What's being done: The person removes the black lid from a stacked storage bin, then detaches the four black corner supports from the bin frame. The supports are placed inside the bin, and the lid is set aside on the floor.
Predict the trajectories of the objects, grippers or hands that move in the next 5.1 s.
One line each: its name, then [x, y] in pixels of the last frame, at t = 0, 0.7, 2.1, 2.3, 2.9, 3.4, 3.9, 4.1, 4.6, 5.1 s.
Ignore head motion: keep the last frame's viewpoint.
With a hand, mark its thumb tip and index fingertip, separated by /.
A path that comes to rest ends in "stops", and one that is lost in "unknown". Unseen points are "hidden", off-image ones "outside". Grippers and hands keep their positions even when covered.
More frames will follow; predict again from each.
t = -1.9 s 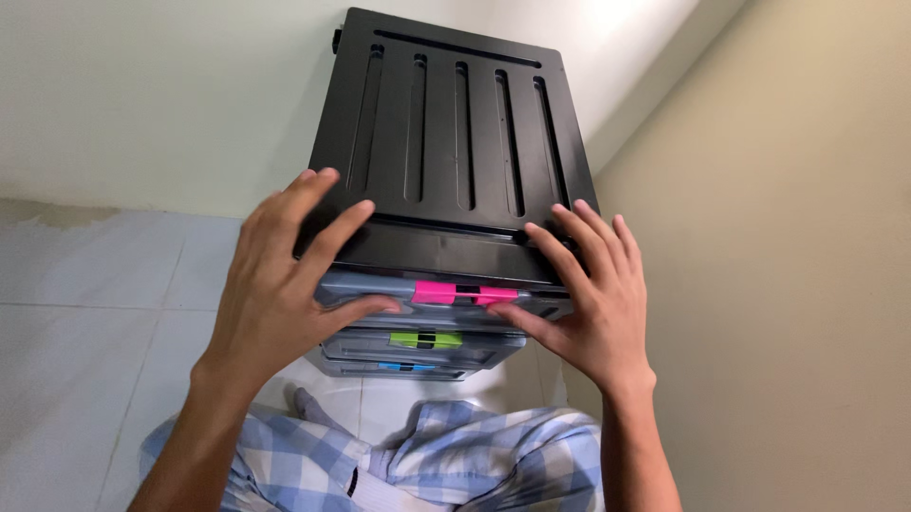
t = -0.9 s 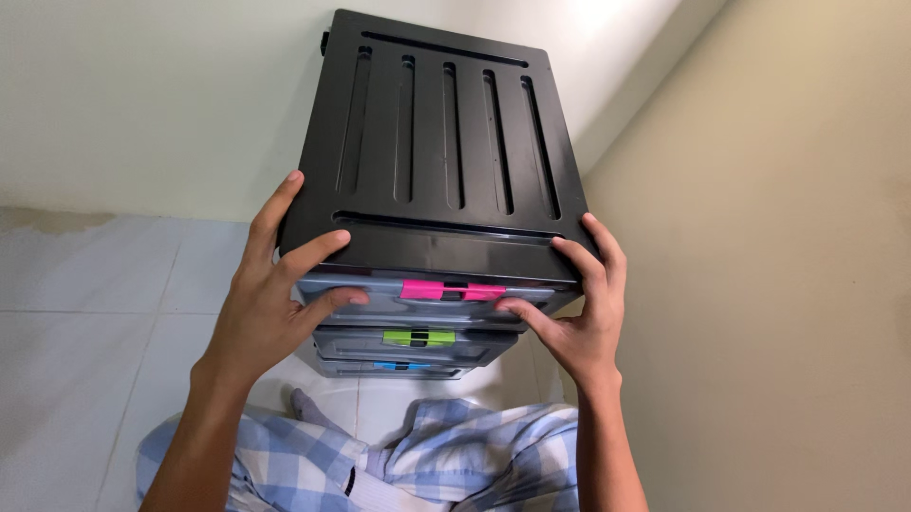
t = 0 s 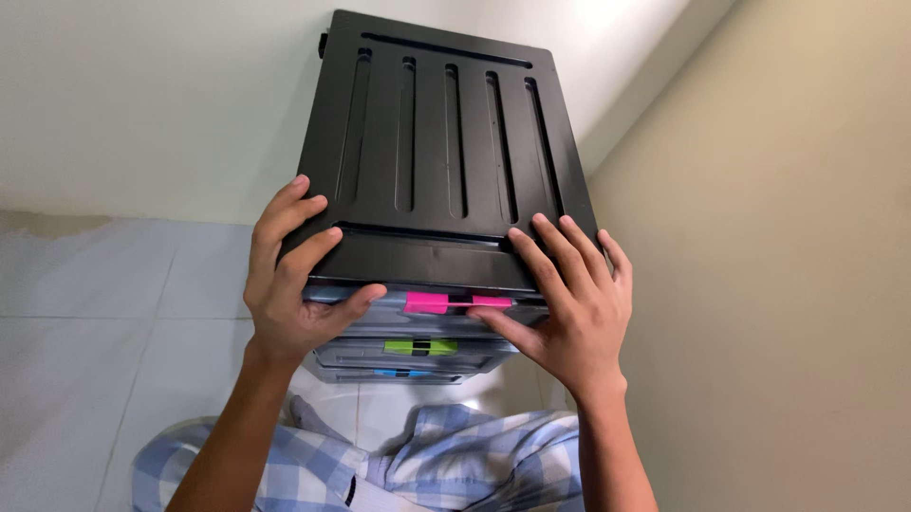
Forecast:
black ribbed plastic lid: [447, 145] [454, 155] [445, 147] [446, 146] [447, 149] [449, 154] [450, 156] [450, 158] [427, 199] [420, 303]
left hand: [387, 291]/[336, 236] [373, 295]/[341, 243] [345, 221]/[310, 165] [341, 225]/[311, 168] [335, 239]/[310, 178] [328, 251]/[307, 184] [317, 266]/[297, 194] [315, 278]/[292, 204] [290, 361]/[243, 271] [273, 436]/[236, 353]
right hand: [474, 306]/[517, 231] [475, 308]/[518, 240] [549, 245]/[570, 211] [550, 242]/[568, 208] [564, 252]/[578, 220] [566, 260]/[582, 228] [560, 268]/[576, 235] [560, 286]/[582, 251] [517, 358]/[581, 306] [534, 369]/[548, 338]

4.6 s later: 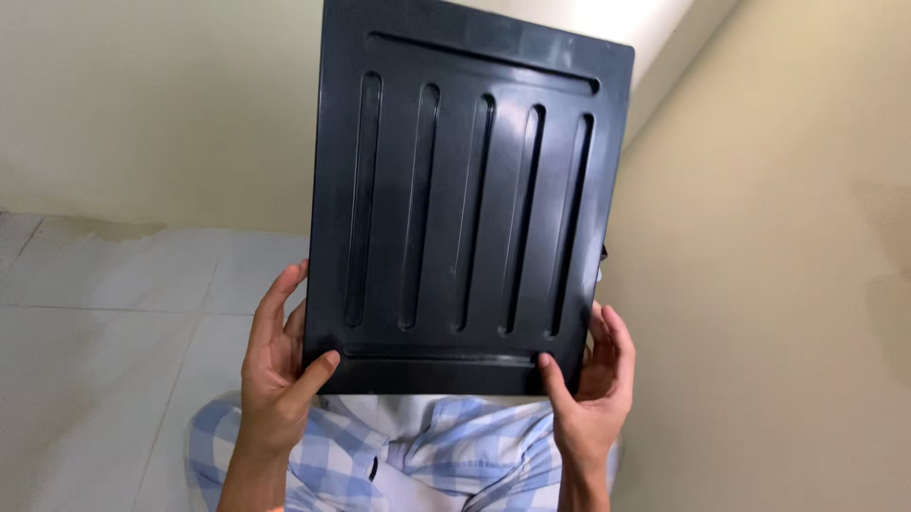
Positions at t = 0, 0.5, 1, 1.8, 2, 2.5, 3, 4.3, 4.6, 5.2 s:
black ribbed plastic lid: [463, 206] [453, 303] [407, 349] [404, 349] [409, 347] [485, 363] [615, 406] [356, 390] [354, 368] [371, 326]
left hand: [336, 353]/[298, 269] [315, 425]/[285, 346] [293, 405]/[272, 357] [284, 412]/[262, 360] [289, 410]/[267, 358] [352, 400]/[316, 341] outside/[580, 468] [206, 489]/[322, 451] [212, 415]/[265, 385] [251, 382]/[252, 356]
right hand: [544, 356]/[604, 307] [559, 369]/[571, 341] [514, 393]/[526, 367] [514, 396]/[528, 366] [521, 398]/[534, 361] [573, 463]/[593, 400] outside/[691, 499] [471, 401]/[525, 356] [474, 395]/[471, 378] [482, 395]/[486, 390]

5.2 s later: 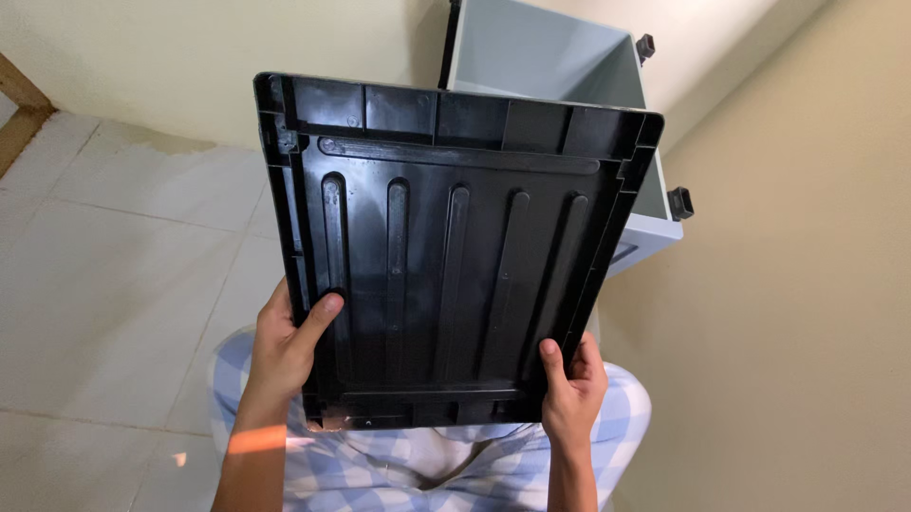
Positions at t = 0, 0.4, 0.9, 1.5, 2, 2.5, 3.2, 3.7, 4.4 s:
black ribbed plastic lid: [450, 259] [447, 256] [442, 255] [358, 241] [282, 227] [326, 199] [350, 194] [334, 221] [324, 229]
left hand: [335, 296]/[334, 272] [332, 297]/[332, 273] [329, 300]/[329, 277] [199, 339]/[241, 315] [155, 323]/[206, 303] [282, 240]/[296, 234] [341, 222]/[361, 222] [344, 252]/[350, 245] [318, 297]/[302, 268]
right hand: [550, 343]/[553, 340] [545, 338]/[548, 333] [544, 337]/[548, 328] [476, 318]/[481, 304] [370, 290]/[412, 233] [327, 310]/[351, 251] [357, 310]/[356, 280] [374, 305]/[367, 288] [370, 296]/[373, 273]

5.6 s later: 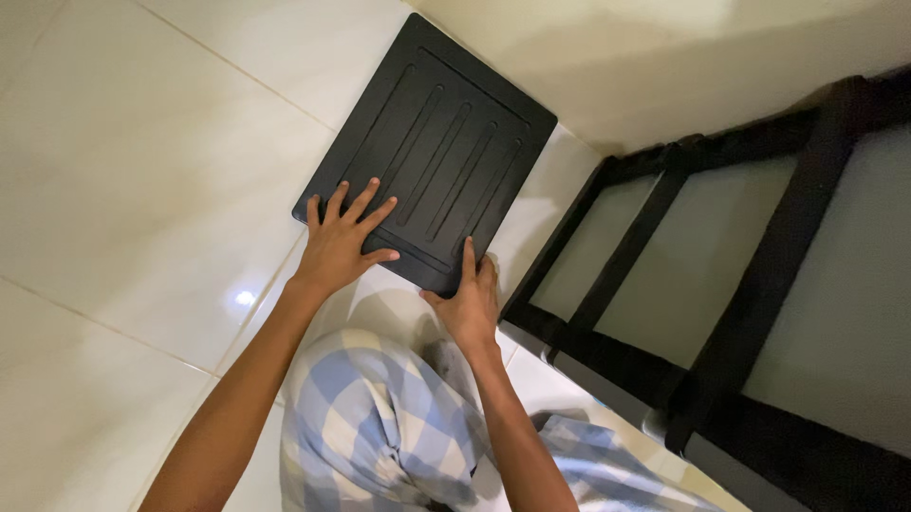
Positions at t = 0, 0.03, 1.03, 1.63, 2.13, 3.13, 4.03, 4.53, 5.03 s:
black ribbed plastic lid: [427, 154] [427, 153] [427, 209] stops
left hand: [399, 259]/[394, 202] [399, 259]/[395, 201] [417, 254]/[415, 205] [604, 471]/[609, 369] [665, 490]/[660, 385] [671, 482]/[639, 367] outside outside outside
right hand: [423, 297]/[473, 240] [423, 297]/[472, 241] [436, 308]/[471, 261] outside/[657, 482] outside outside/[817, 498] outside outside outside

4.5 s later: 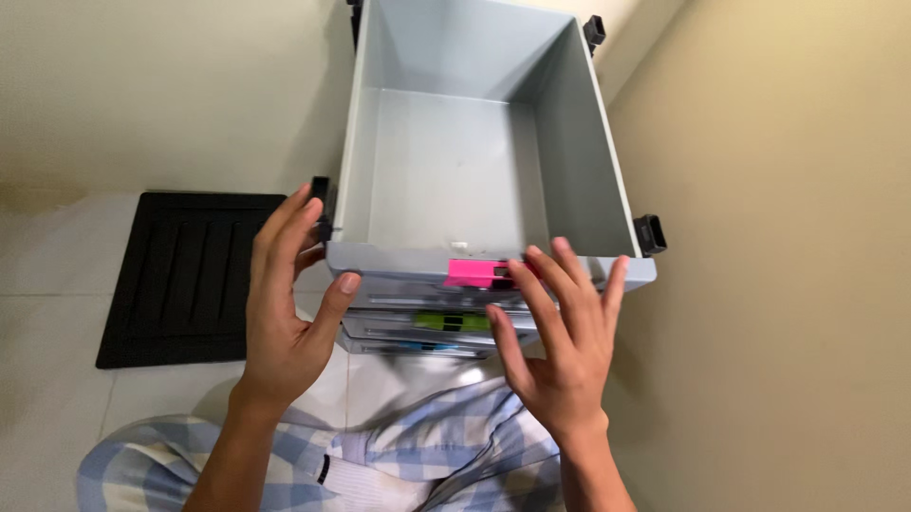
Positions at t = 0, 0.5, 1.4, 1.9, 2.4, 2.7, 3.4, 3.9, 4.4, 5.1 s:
left hand: [354, 275]/[317, 205] [382, 286]/[367, 226] [396, 273]/[403, 234] [398, 276]/[405, 240] [400, 275]/[403, 237] [406, 289]/[389, 238] [399, 301]/[361, 249] [377, 296]/[347, 249] [371, 295]/[334, 247] [357, 292]/[333, 254]
right hand: [495, 305]/[515, 263] [441, 273]/[445, 245] [409, 209]/[403, 165] [406, 209]/[402, 166] [404, 211]/[403, 168] [413, 221]/[406, 159] [546, 289]/[568, 243] [577, 303]/[644, 265] [576, 293]/[630, 253] [566, 293]/[606, 260]

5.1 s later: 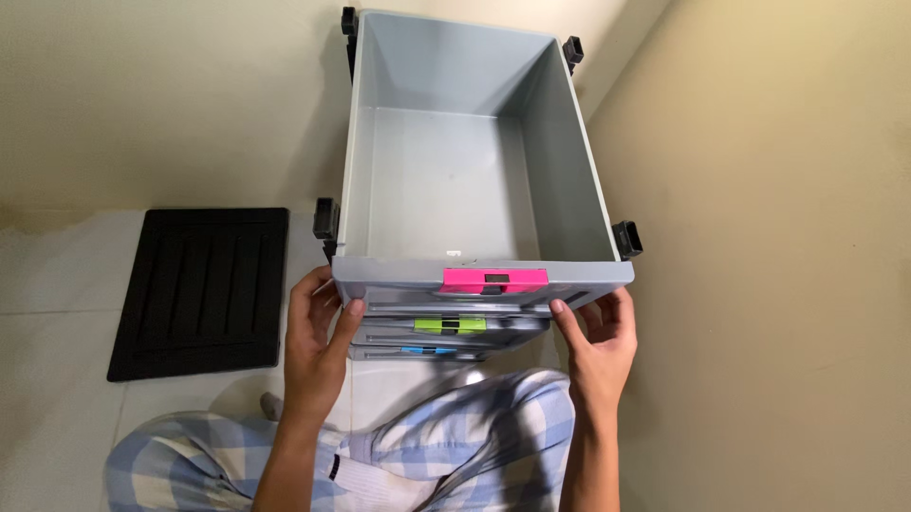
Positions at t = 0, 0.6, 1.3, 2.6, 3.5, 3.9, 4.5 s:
gray drawer with pink latch: [470, 174] [481, 177] [482, 171] [488, 176] [490, 179] [484, 185] [488, 187]
left hand: [358, 304]/[338, 269] [359, 311]/[339, 278] [379, 325]/[355, 299] [375, 318]/[352, 286] [375, 317]/[357, 287] [371, 316]/[355, 291] [398, 335]/[365, 282]
right hand: [557, 306]/[595, 274] [563, 312]/[599, 287] [547, 314]/[601, 297] [540, 320]/[578, 299] [538, 322]/[579, 308] [535, 321]/[575, 314] [549, 332]/[592, 298]

